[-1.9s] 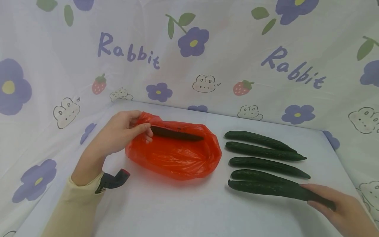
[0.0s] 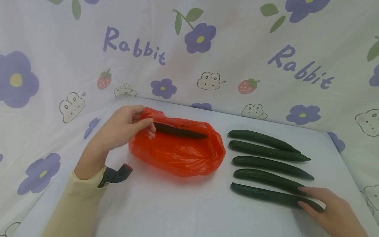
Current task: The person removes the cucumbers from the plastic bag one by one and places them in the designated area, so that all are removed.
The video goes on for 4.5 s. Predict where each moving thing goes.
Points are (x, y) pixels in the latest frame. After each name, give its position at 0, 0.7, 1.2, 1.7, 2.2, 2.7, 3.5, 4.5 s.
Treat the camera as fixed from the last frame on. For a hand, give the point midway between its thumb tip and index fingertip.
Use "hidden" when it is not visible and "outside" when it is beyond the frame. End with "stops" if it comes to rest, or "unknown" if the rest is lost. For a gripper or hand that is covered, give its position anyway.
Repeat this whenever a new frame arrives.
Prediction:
dark green cucumber: (278, 197) (250, 197) stops
red plastic bag: (177, 149) (177, 149) (176, 149) (175, 150) (174, 149) (173, 149) (172, 146) (170, 143)
right hand: (292, 191) (257, 152) (212, 133) (191, 134) (184, 137) (186, 138) (190, 133) (190, 131)

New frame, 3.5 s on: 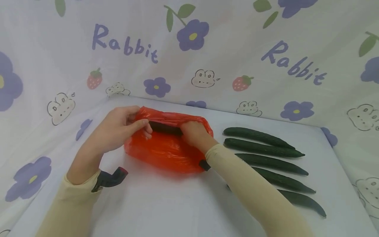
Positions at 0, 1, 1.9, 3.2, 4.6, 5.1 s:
dark green cucumber: (171, 130) (172, 128) (190, 126) (251, 138) (275, 197) (271, 216)
red plastic bag: (168, 145) (167, 142) (167, 140) (166, 137) stops
left hand: (157, 124) (156, 121) (155, 118) (152, 118) (149, 117) (149, 118)
right hand: (185, 131) (186, 130) (203, 129) (267, 144) (290, 199) (289, 213)

